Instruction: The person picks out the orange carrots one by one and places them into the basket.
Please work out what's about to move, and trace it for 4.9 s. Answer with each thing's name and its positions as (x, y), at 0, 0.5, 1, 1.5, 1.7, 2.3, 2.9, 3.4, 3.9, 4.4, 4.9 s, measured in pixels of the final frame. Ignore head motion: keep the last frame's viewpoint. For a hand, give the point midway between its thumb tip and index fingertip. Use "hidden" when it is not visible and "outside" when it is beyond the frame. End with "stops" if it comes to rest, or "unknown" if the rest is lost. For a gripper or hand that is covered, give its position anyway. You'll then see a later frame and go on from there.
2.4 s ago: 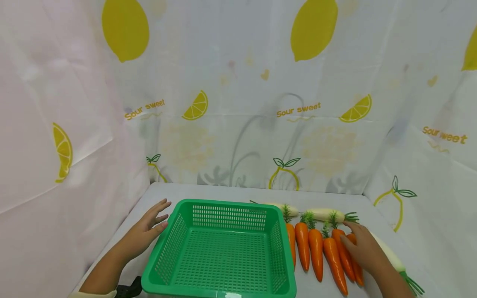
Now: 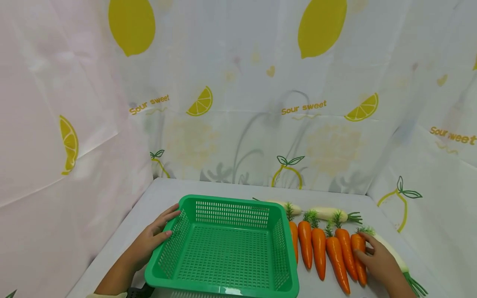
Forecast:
orange carrot: (360, 257) (360, 257) (359, 257) (358, 254) (357, 252) (348, 248) (336, 248) (329, 248) (321, 250) (316, 249) (316, 245)
right hand: (352, 241) (352, 241) (353, 241) (353, 238) (353, 236) (346, 230) (332, 231) (324, 231) (316, 233) (312, 232) (311, 226)

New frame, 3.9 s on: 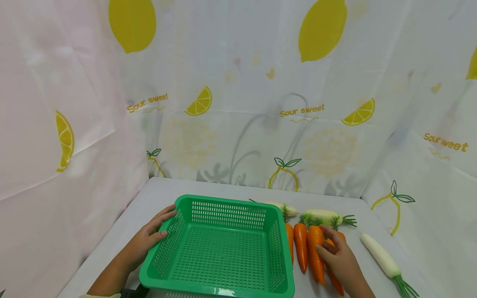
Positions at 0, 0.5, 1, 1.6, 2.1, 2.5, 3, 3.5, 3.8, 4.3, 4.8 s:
orange carrot: (317, 252) (312, 251) (312, 247) (301, 240) (294, 236) (288, 234) (278, 229) (269, 222) (263, 220) (254, 215) (243, 216)
right hand: (312, 235) (308, 234) (307, 228) (298, 222) (291, 217) (284, 216) (274, 210) (263, 205) (257, 203) (248, 198) (236, 201)

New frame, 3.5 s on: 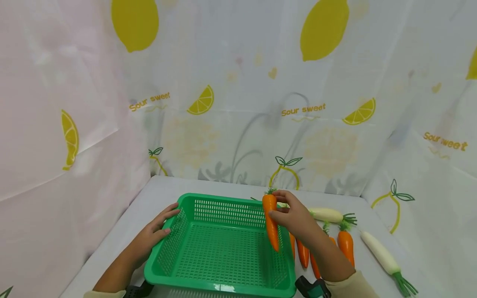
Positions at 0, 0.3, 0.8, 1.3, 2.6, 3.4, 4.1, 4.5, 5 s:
orange carrot: (271, 220) (265, 218) (256, 213) (246, 214) (224, 221) (213, 223) (203, 229) (199, 232) (196, 235)
right hand: (266, 203) (259, 201) (251, 197) (239, 199) (217, 207) (206, 209) (196, 215) (192, 218) (189, 221)

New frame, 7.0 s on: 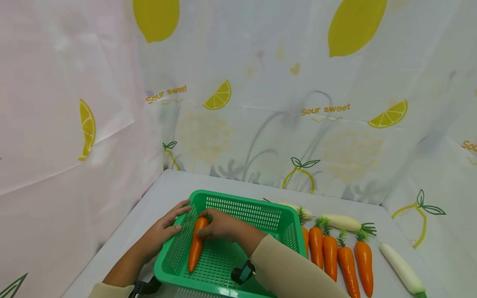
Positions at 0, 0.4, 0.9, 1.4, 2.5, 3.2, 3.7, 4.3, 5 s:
right hand: (193, 228) (193, 228) (197, 231) (207, 222) (246, 216) (267, 216) (284, 217) (297, 219) (310, 228)

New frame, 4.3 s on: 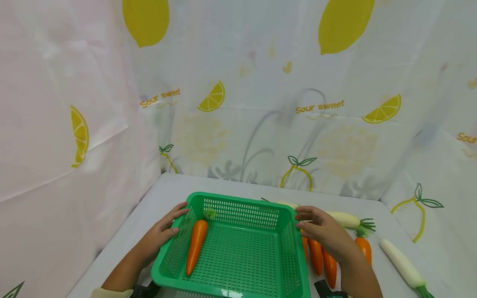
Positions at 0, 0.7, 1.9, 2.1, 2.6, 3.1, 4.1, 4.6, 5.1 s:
orange carrot: (364, 254) (364, 254) (364, 254) (364, 254) (364, 254) (364, 254) (369, 266) stops
right hand: (294, 217) (308, 226) (330, 234) (337, 235) (349, 242) (359, 251) stops

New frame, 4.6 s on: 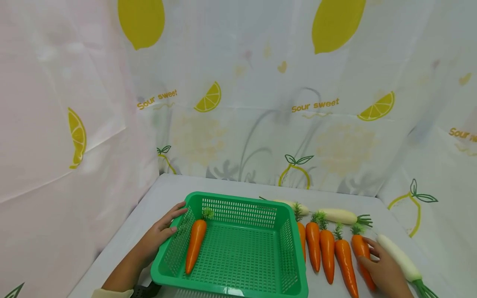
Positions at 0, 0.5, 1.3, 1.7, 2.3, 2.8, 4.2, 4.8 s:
orange carrot: (363, 259) (362, 259) (361, 257) (360, 254) (352, 249) (342, 243) (308, 233) (298, 225)
right hand: (357, 249) (357, 247) (356, 244) (359, 238) (353, 233) (343, 229) (309, 215) (298, 210)

